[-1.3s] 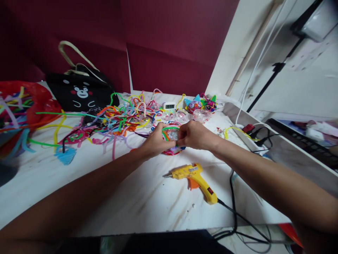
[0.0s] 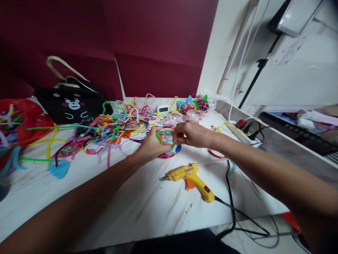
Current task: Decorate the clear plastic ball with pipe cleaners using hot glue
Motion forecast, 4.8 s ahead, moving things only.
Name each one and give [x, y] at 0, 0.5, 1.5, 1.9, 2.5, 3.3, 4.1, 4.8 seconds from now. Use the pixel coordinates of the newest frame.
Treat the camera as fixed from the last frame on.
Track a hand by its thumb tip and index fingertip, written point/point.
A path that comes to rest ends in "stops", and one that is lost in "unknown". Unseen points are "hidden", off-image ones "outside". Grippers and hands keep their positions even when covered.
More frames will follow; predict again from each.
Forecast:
yellow hot glue gun: [190, 176] [190, 176] [190, 176] [190, 176] [190, 176] [190, 175] [205, 143] [195, 146]
orange pipe cleaner: [174, 144] [173, 145] [172, 143] [171, 142] [174, 135] [171, 134] stops
left hand: [171, 146]/[163, 131] [171, 146]/[163, 131] [170, 145]/[163, 132] [169, 144]/[163, 130] [167, 145]/[162, 131] [165, 143]/[165, 129] stops
right hand: [178, 140]/[175, 142] [177, 141]/[175, 141] [175, 141]/[174, 140] [176, 139]/[173, 138] [197, 155]/[193, 152] [196, 187]/[201, 186] [201, 156]/[202, 149] [195, 159]/[192, 156]

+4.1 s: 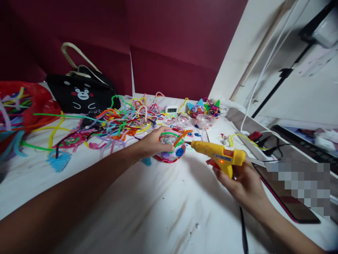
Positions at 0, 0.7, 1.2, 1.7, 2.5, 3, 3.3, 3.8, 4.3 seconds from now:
yellow hot glue gun: [219, 155] [207, 156] [207, 156] [205, 161] [205, 160] [205, 161] [207, 159] stops
right hand: [214, 168]/[215, 160] [207, 171]/[203, 167] [207, 171]/[204, 165] [205, 176]/[201, 165] [205, 175]/[201, 165] [206, 177]/[200, 165] [207, 173]/[202, 166] stops

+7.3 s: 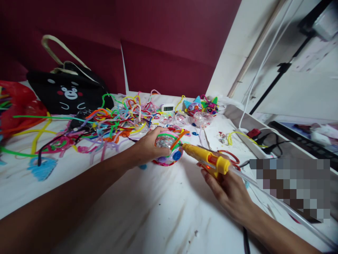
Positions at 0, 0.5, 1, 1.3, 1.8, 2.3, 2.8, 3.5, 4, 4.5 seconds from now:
yellow hot glue gun: [207, 158] [207, 158] [209, 155] [210, 154] [210, 157] [211, 156] [210, 157] [210, 157] [210, 159] [220, 154]
right hand: [205, 174]/[202, 167] [205, 173]/[201, 167] [207, 170]/[202, 162] [207, 169]/[203, 165] [210, 169]/[204, 161] [210, 168]/[205, 160] [210, 169]/[205, 164] [211, 169]/[205, 161] [210, 171]/[205, 165] [214, 170]/[212, 168]

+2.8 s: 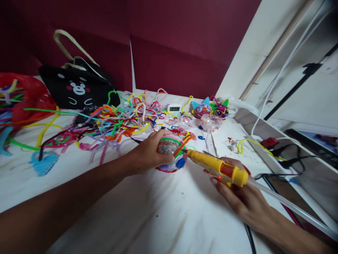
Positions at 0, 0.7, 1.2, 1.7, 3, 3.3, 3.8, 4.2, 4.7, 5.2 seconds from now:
yellow hot glue gun: [218, 167] [218, 168] [218, 170] [231, 167] [200, 191] stops
left hand: [173, 158]/[175, 139] [173, 158]/[176, 139] [172, 158]/[175, 139] [173, 157]/[174, 138] [173, 158]/[173, 137] [173, 157]/[173, 136] [173, 146]/[175, 138] [178, 150]/[171, 140] stops
right hand: [217, 182]/[211, 175] [218, 182]/[211, 172] [217, 184]/[211, 176] [222, 186]/[219, 182] [182, 147]/[186, 148] [180, 148]/[186, 150] [181, 148]/[186, 149] [179, 149]/[184, 149] [183, 151]/[189, 151] [183, 151]/[188, 151]

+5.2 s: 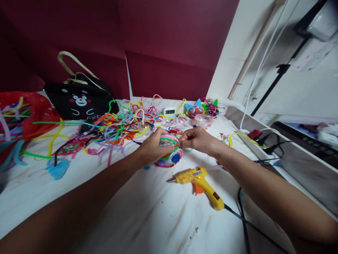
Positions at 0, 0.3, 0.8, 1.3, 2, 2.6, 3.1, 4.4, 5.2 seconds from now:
orange pipe cleaner: [179, 142] [179, 141] [179, 140] [182, 139] [184, 141] [184, 141] [184, 142] [182, 146] [199, 149]
left hand: [174, 147]/[168, 137] [174, 147]/[169, 137] [167, 136]/[168, 133] [169, 133]/[169, 135] [179, 146]/[171, 137] stops
right hand: [180, 145]/[184, 146] [179, 146]/[184, 146] [180, 143]/[184, 142] [184, 142]/[187, 140] [184, 146]/[188, 145] [185, 147]/[188, 148] [186, 147]/[188, 149] [184, 150]/[186, 152] [195, 172]/[192, 180]

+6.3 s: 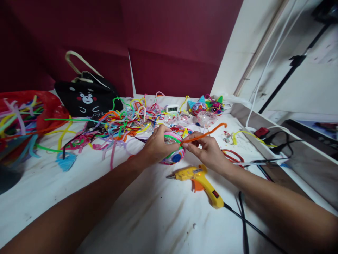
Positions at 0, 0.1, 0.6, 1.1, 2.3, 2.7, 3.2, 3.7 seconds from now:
orange pipe cleaner: [200, 137] [200, 137] [199, 134] [193, 125] [173, 127] [172, 128] [173, 127] [169, 127]
left hand: [178, 144]/[171, 133] [178, 144]/[171, 133] [179, 145]/[172, 134] [180, 142]/[174, 134] [178, 136]/[171, 136] [177, 137]/[171, 135] [174, 134]/[171, 134] [173, 135]/[171, 135]

